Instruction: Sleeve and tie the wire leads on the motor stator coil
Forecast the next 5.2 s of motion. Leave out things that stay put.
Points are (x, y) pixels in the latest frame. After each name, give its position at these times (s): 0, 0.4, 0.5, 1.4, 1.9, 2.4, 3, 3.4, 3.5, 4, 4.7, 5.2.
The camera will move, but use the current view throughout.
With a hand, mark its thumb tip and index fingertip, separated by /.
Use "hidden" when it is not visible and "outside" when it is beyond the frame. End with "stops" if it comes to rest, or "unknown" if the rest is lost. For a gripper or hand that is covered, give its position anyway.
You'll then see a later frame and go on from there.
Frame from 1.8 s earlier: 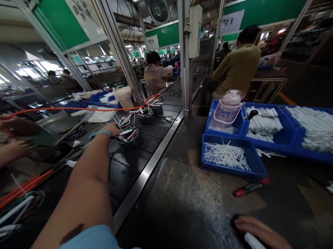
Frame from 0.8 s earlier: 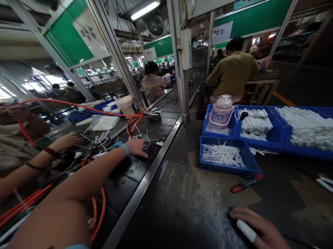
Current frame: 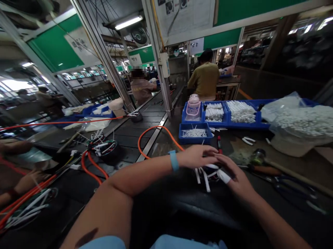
motor stator coil with orange cable: (206, 168) (207, 170) (211, 168) (228, 175) (257, 233) (233, 182) (226, 164) (225, 164) (224, 168) (217, 165) stops
left hand: (213, 160)/(215, 154) (179, 160)/(172, 162) (180, 169)/(173, 172) outside/(220, 235) unknown
right hand: (216, 174)/(212, 158) (219, 183)/(208, 165) (227, 178)/(218, 159) (222, 226)/(207, 226) unknown

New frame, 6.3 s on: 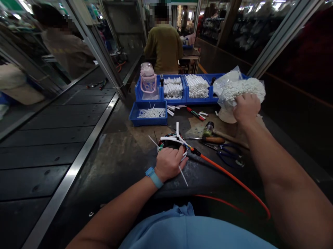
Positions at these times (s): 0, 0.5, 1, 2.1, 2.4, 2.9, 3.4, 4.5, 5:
white zip tie: hidden hidden (195, 180) (194, 174) (184, 163) (182, 161) (182, 161) (176, 152) (165, 142)
left hand: (187, 158)/(184, 147) (189, 167)/(183, 148) (174, 170)/(169, 151) (175, 167)/(174, 152) (184, 160)/(180, 154) (184, 155)/(187, 156) (185, 156)/(188, 156) (183, 164)/(177, 155) (161, 161)/(161, 155)
right hand: (237, 103)/(236, 100) (230, 110)/(228, 106) (219, 210)/(225, 210) (214, 204)/(211, 201) (194, 172)/(189, 170) (186, 164)/(191, 160) (186, 164)/(190, 160) (174, 141)/(173, 145) (257, 197)/(256, 182)

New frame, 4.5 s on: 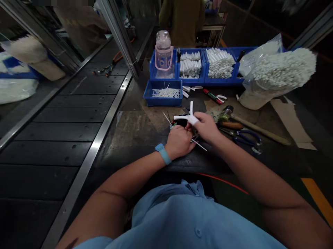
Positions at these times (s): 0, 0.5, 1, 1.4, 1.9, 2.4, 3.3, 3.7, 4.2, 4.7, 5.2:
motor stator coil with orange cable: (183, 129) (186, 130) (184, 129) (181, 129) (181, 133) (181, 134) (180, 134) (179, 133) (178, 132) (178, 134) (181, 134)
white zip tie: (191, 131) (180, 122) (169, 112) stops
left hand: (197, 144)/(192, 135) (175, 139)/(176, 134) (188, 151)/(189, 136) (181, 133)/(188, 119) (178, 145)/(179, 137) (179, 146)/(181, 132) (182, 140)/(183, 131) (184, 152)/(180, 135) (187, 147)/(180, 132) (179, 148)/(184, 135) (178, 142)/(182, 139)
right hand: (192, 120)/(190, 124) (271, 183)/(273, 170) (207, 82)/(211, 86) (207, 134)/(197, 124) (189, 148)/(185, 141) (189, 147)/(187, 145) (190, 138)/(186, 138) (192, 144)/(184, 142) (185, 141)/(181, 140) (190, 138)/(185, 134) (187, 144)/(180, 138)

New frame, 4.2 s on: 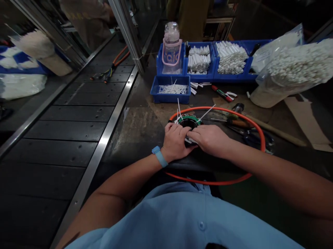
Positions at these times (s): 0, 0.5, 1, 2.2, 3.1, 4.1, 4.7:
white insulating sleeve: hidden hidden hidden (196, 86) (191, 148) (193, 139) (191, 142)
left hand: (197, 145)/(190, 130) (189, 145)/(194, 133) (188, 140)/(192, 137) (193, 141)/(192, 134) (194, 146)/(189, 136) (196, 143)/(190, 141) (192, 146)/(190, 140)
right hand: (195, 138)/(190, 138) (201, 136)/(195, 132) (198, 142)/(190, 136) (202, 91)/(202, 88) (201, 161)/(190, 152) unknown

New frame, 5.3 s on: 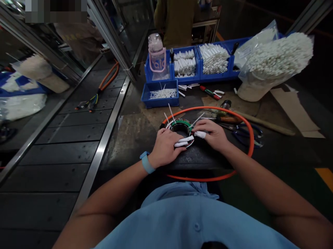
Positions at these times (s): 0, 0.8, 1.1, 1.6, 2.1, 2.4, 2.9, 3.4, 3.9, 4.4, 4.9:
white insulating sleeve: (181, 144) (181, 143) (180, 143) (180, 142) (183, 142) (184, 139) (188, 140) (185, 142) (183, 142) (189, 139) (190, 139)
left hand: (186, 149)/(184, 141) (186, 147)/(183, 139) (186, 148)/(183, 138) (185, 148)/(182, 137) (190, 147)/(188, 135) (191, 136)/(188, 136) (193, 136)/(190, 137) (191, 149)/(184, 138) (184, 144)/(186, 136) (185, 143)/(187, 136) (186, 143)/(188, 134)
right hand: (195, 134)/(192, 133) (205, 129)/(196, 132) (200, 134)/(194, 136) (197, 133)/(192, 136) (199, 132)/(195, 133) (197, 131)/(195, 132) (195, 131)/(194, 134) (200, 145)/(191, 136) (192, 140)/(187, 141) (207, 120)/(205, 118) (272, 68)/(272, 65)

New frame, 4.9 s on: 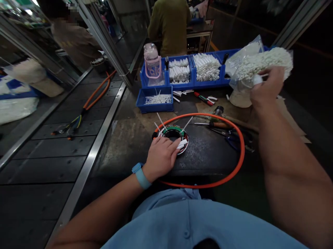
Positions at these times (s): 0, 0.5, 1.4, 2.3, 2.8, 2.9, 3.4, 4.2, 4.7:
white zip tie: hidden (195, 163) (185, 158) (186, 153) (186, 153) (185, 152) (183, 143) (181, 136) (181, 136)
left hand: (178, 150)/(181, 141) (179, 151)/(181, 142) (179, 151)/(181, 138) (179, 151)/(185, 146) (179, 151)/(184, 146) (179, 151)/(184, 146) (178, 151)/(183, 144) (180, 152)/(179, 143) (182, 154)/(178, 147)
right hand: (257, 79)/(257, 76) (214, 201)/(205, 202) (197, 174)/(189, 174) (186, 160)/(192, 154) (187, 161)/(193, 156) (186, 160)/(193, 156) (182, 154)/(186, 157) (193, 148)/(187, 138) (190, 152)/(186, 137)

